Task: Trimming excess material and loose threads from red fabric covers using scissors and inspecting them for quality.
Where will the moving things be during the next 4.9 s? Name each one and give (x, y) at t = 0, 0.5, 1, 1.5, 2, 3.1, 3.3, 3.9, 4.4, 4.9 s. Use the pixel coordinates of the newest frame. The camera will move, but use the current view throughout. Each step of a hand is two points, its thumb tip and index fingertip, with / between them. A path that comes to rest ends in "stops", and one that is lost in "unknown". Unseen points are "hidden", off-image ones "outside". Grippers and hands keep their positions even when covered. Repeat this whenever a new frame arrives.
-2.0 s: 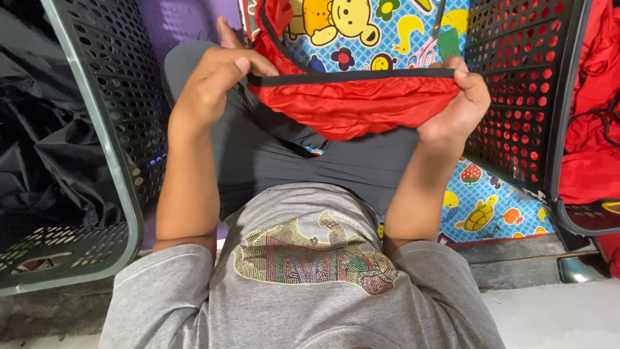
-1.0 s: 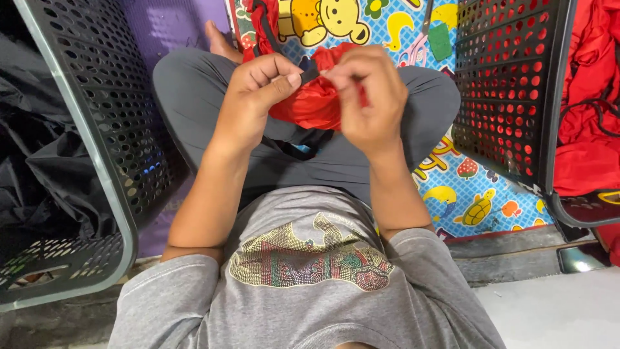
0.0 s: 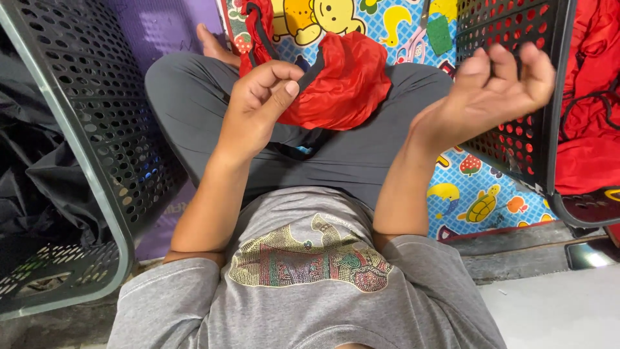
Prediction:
red fabric cover with black trim: (334, 89) (334, 113) (324, 118) (314, 123) (308, 124) (302, 132) (300, 133) (296, 125) (297, 112) (292, 103)
pink-handled scissors: (422, 25) (422, 25) (422, 25) (422, 25) (422, 25) (422, 25) (422, 25) (422, 25) (422, 25) (405, 2)
left hand: (294, 89)/(301, 79) (290, 91)/(293, 89) (266, 100)/(285, 89) (283, 105)/(272, 98) (287, 82)/(271, 89) (280, 77)/(281, 59) (272, 72)/(278, 59) (286, 77)/(275, 39) (268, 73)/(257, 50) (263, 73)/(254, 48)
right hand: (482, 59)/(535, 56) (420, 70)/(422, 62) (430, 69)/(423, 65) (413, 70)/(403, 68) (351, 76)/(357, 67) (310, 82)/(312, 72) (306, 83)/(301, 66) (300, 96)/(289, 79) (420, 41)/(432, 51) (418, 21)/(431, 9)

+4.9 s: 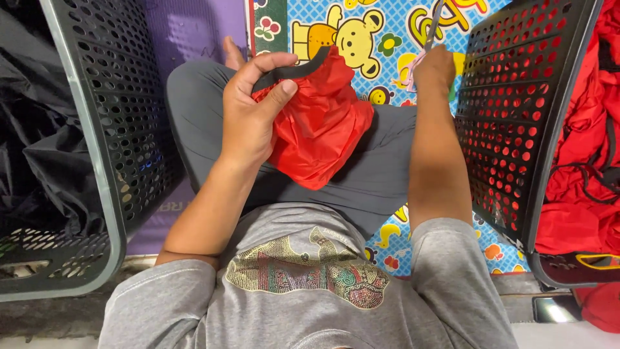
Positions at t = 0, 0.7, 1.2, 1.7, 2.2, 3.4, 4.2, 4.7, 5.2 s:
red fabric cover with black trim: (318, 118) (310, 122) (305, 134) (310, 131) (306, 136) (303, 143) stops
pink-handled scissors: (427, 48) (421, 52) (410, 56) hidden (329, 185) (327, 175) (321, 174) (324, 170) (314, 172)
left hand: (297, 86)/(293, 63) (295, 90)/(286, 74) (284, 100)/(273, 81) (296, 99)/(285, 75) (307, 110)/(290, 82) (305, 115)/(287, 78) (304, 118)/(290, 77) (296, 113)/(288, 79) (297, 114)/(288, 79)
right hand: (422, 64)/(434, 56) (409, 80)/(414, 78) (416, 74)/(412, 69) (377, 149)/(401, 120) (386, 176)/(401, 152) (388, 171)/(404, 155) stops

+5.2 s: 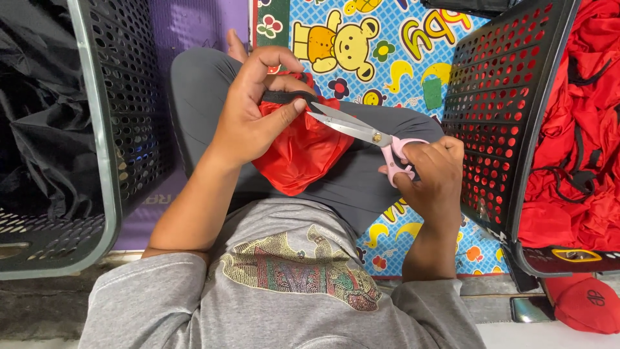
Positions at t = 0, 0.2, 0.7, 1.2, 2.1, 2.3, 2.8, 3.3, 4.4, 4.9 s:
red fabric cover with black trim: (303, 139) (302, 139) (304, 138) (321, 143) (319, 150) (319, 150) (337, 123) (334, 90) (335, 89) (329, 100)
pink-handled scissors: (377, 138) (379, 138) (399, 133) (433, 86) (409, 64) (405, 61) (419, 48) (429, 40) (447, 31) (440, 26)
left hand: (300, 105)/(295, 68) (299, 106)/(294, 66) (297, 104)/(293, 62) (327, 114)/(333, 99) (308, 107)/(311, 85) (307, 109)/(319, 89) (323, 93)/(336, 68) (350, 218)/(356, 219) (353, 200)/(352, 211) (354, 196)/(354, 208)
right hand: (385, 165)/(402, 154) (390, 161)/(407, 158) (390, 164)/(415, 157) (353, 124)/(386, 99) (366, 123)/(380, 100) (362, 124)/(376, 98) (365, 103)/(386, 76) (380, 76)/(406, 49) (392, 71)/(419, 37) (380, 75)/(408, 43)

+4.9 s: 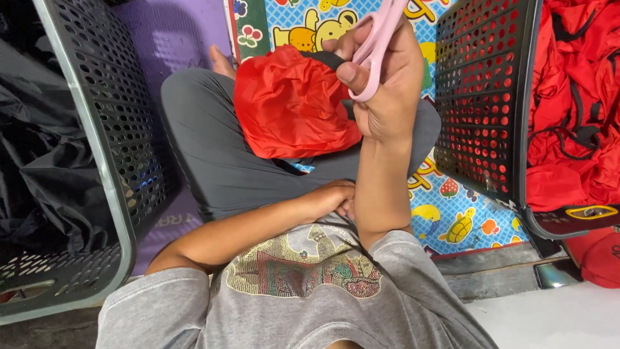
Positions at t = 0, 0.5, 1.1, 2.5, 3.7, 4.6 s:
red fabric cover with black trim: (294, 104) (302, 103) (310, 140) (315, 110) (312, 104) (313, 101)
pink-handled scissors: (390, 12) (393, 19) (366, 39) (416, 104) (384, 127) (384, 126)
left hand: (355, 191)/(357, 203) (304, 165)/(310, 168) (318, 117)/(312, 110) (300, 95)/(307, 89) (307, 83)/(311, 77) (301, 82)/(309, 79)
right hand: (340, 71)/(362, 34) (343, 92)/(362, 56) (324, 112)/(344, 80) (376, 152)/(412, 131) (399, 158)/(402, 146) (388, 157)/(400, 144)

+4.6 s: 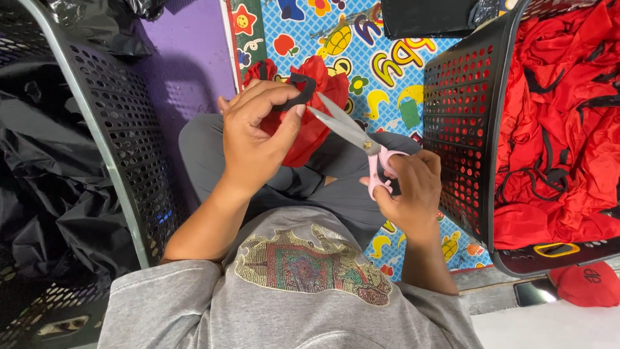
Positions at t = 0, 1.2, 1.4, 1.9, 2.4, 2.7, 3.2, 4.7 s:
red fabric cover with black trim: (308, 118) (309, 131) (310, 132) (309, 127) (307, 132) (307, 132) (310, 130) (303, 131)
right hand: (373, 172)/(383, 160) (376, 171)/(386, 163) (372, 167)/(388, 167) (381, 173)/(389, 165) (375, 177)/(384, 161) (376, 174)/(384, 161) (388, 165)/(393, 159) (383, 169)/(389, 160)

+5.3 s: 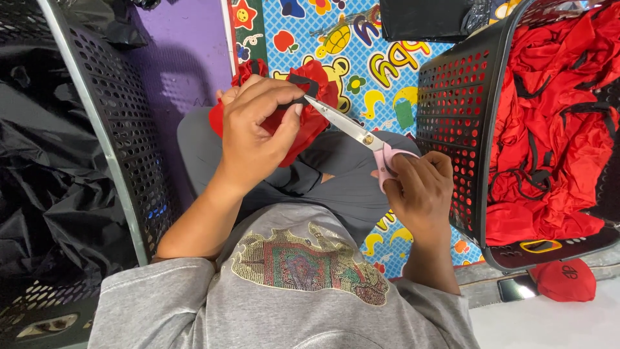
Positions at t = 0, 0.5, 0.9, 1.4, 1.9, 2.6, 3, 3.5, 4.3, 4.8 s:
red fabric cover with black trim: (305, 121) (313, 130) (313, 149) (308, 141) (313, 151) (304, 137) (296, 112) (308, 115) (295, 113) (293, 116)
pink-handled scissors: (369, 140) (413, 121) (350, 74) (405, 69) (390, 72) (336, 83) (348, 78) (368, 83) (344, 72) (377, 77)
left hand: (300, 101)/(309, 99) (306, 110)/(316, 111) (301, 121)/(316, 116) (289, 131)/(300, 115) (305, 136)/(303, 119) (303, 113)/(298, 114) (301, 119)/(304, 80) (296, 111)/(284, 74) (305, 125)/(308, 116) (302, 125)/(306, 109)
right hand: (384, 165)/(387, 163) (365, 151)/(394, 137) (337, 129)/(357, 100) (370, 121)/(391, 93) (359, 125)/(381, 101) (319, 145)/(341, 117) (314, 133)/(337, 111) (344, 131)/(352, 108) (319, 125)/(344, 97) (338, 125)/(367, 98)

